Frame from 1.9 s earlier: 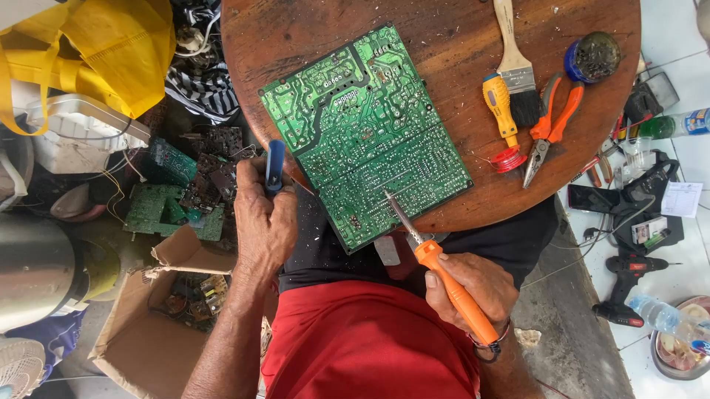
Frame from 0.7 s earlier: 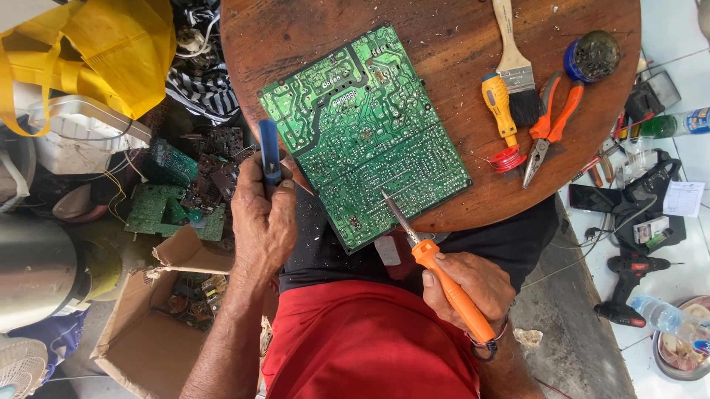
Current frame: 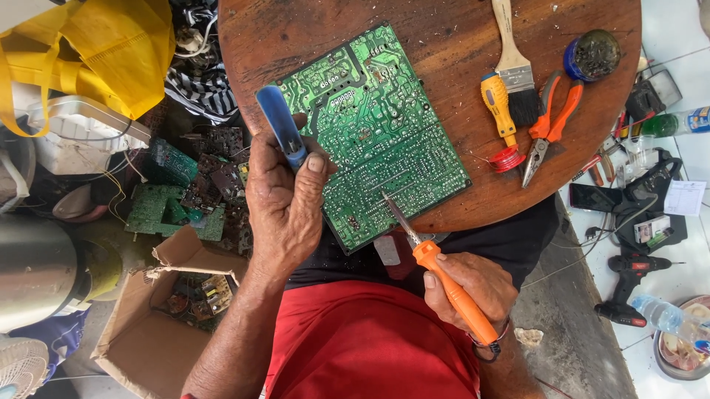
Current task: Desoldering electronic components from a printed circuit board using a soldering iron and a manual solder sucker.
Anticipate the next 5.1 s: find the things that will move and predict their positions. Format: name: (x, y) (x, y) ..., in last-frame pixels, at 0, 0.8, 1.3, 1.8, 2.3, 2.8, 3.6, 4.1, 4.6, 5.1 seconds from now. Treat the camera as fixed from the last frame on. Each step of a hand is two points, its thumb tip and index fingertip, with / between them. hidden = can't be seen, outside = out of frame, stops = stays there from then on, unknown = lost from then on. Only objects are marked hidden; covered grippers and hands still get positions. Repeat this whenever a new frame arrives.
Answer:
blue solder sucker pump: (291, 142) (346, 134) (358, 133) (372, 143) (282, 160) (286, 162) stops
left hand: (313, 157)/(302, 124) (368, 152)/(364, 117) (377, 148)/(375, 117) (384, 158)/(388, 131) (305, 164)/(288, 155) (313, 174)/(286, 146) stops

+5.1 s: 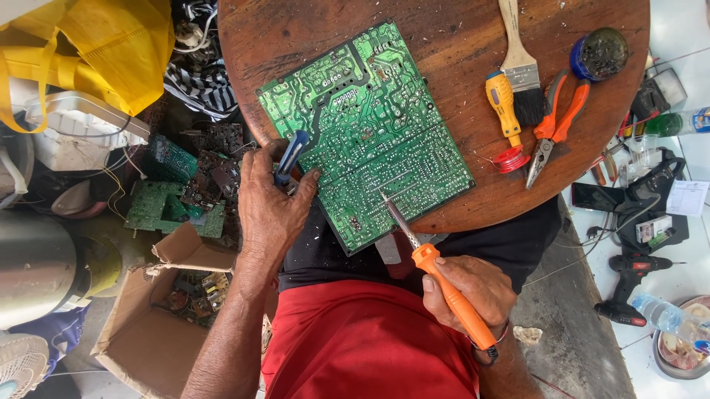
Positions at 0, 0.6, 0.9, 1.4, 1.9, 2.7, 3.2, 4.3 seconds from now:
blue solder sucker pump: (288, 161) (289, 161) (274, 153) (329, 133) (361, 142) (323, 177) (334, 174) (350, 149)
left hand: (315, 172)/(286, 144) (314, 172)/(287, 144) (292, 164)/(281, 143) (352, 149)/(355, 123) (380, 158)/(383, 131) (315, 184)/(349, 175) (332, 176)/(358, 170) (374, 164)/(364, 130)

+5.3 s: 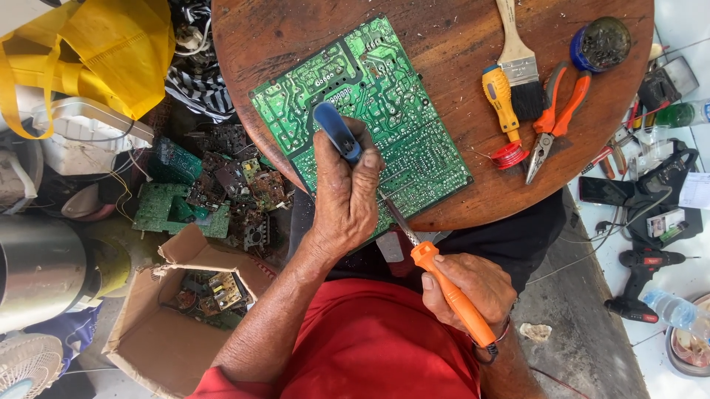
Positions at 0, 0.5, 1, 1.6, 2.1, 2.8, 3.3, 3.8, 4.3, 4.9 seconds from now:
blue solder sucker pump: (346, 145) (272, 156) (281, 158) (282, 160) (283, 159) (283, 159) (283, 158) (283, 158) (284, 158) (269, 156)
left hand: (369, 155)/(365, 133) (307, 161)/(281, 133) (311, 171)/(281, 147) (312, 170)/(281, 146) (313, 168)/(283, 144) (311, 167)/(283, 142) (314, 167)/(282, 142) (313, 167)/(282, 142) (313, 167)/(281, 142) (298, 161)/(272, 141)

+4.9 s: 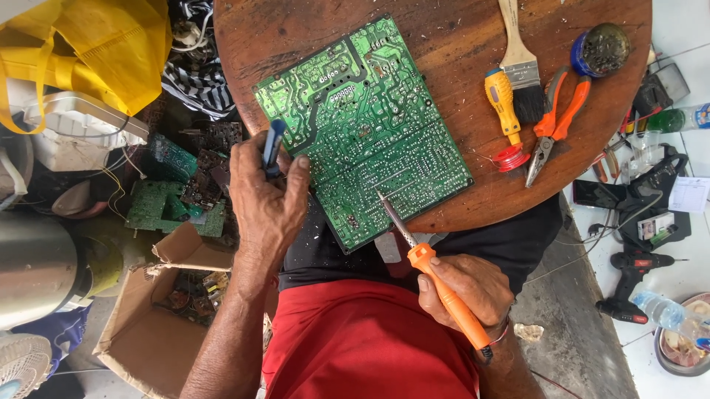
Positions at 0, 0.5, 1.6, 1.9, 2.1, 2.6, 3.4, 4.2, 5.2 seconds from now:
blue solder sucker pump: (272, 155) (275, 168) (280, 158) (303, 141) (310, 140) (342, 148) (268, 159) (283, 153) (282, 153)
left hand: (302, 160)/(275, 140) (245, 165)/(296, 161) (288, 173)/(281, 143) (316, 159)/(311, 122) (326, 157)/(318, 123) (357, 162)/(349, 145) (295, 166)/(280, 140) (310, 165)/(282, 135) (310, 165)/(285, 135)

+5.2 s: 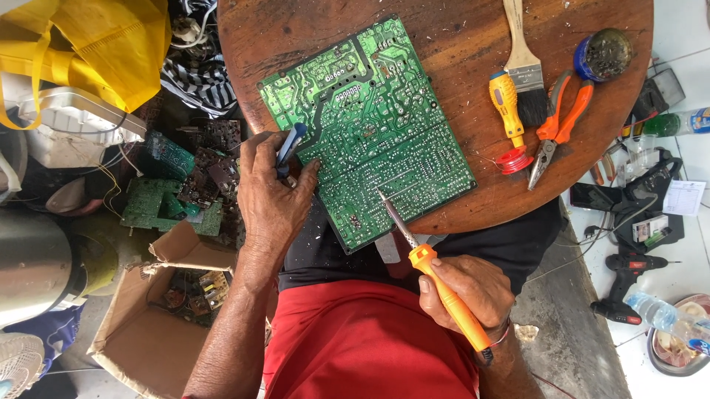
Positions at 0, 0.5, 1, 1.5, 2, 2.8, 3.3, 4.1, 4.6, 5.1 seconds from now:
blue solder sucker pump: (286, 153) (281, 153) (263, 179) (242, 175) (244, 173) (297, 154) (340, 149) (350, 158) (246, 196) (231, 196)
left hand: (314, 165)/(289, 134) (317, 161)/(286, 144) (260, 189)/(288, 189) (257, 185)/(235, 165) (249, 182)/(251, 161) (319, 167)/(307, 125) (359, 162)/(345, 114) (365, 172)/(362, 133) (220, 207)/(268, 182) (228, 201)/(238, 186)

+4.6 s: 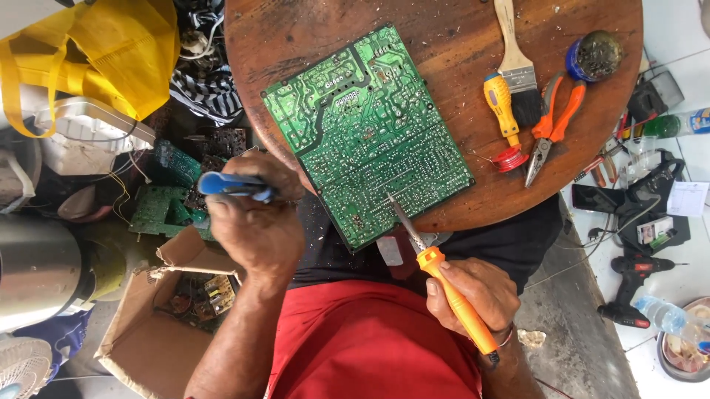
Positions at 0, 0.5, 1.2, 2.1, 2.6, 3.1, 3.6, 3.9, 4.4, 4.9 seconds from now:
orange-handled soldering iron: (442, 276) (435, 275) (433, 273) stops
blue solder sucker pump: (250, 188) (235, 191) (295, 177) (296, 178) (252, 170) (265, 171) (273, 166) (269, 165) (277, 160) (291, 162)
left hand: (225, 197)/(270, 177) (233, 195)/(242, 182) (314, 176)/(299, 154) (309, 172)/(302, 156) (266, 184)/(256, 157) (283, 184)/(280, 154) (295, 176)/(287, 147) (288, 174)/(282, 146) (294, 169)/(288, 147) (304, 172)/(303, 158)
right hand: (432, 280)/(441, 266) (425, 278)/(433, 265) (423, 276)/(431, 263) (419, 271)/(427, 258) (422, 272)/(431, 259) (420, 272)/(429, 257) (420, 273)/(429, 260) (426, 273)/(434, 262) (422, 273)/(430, 261) (420, 272)/(427, 259)

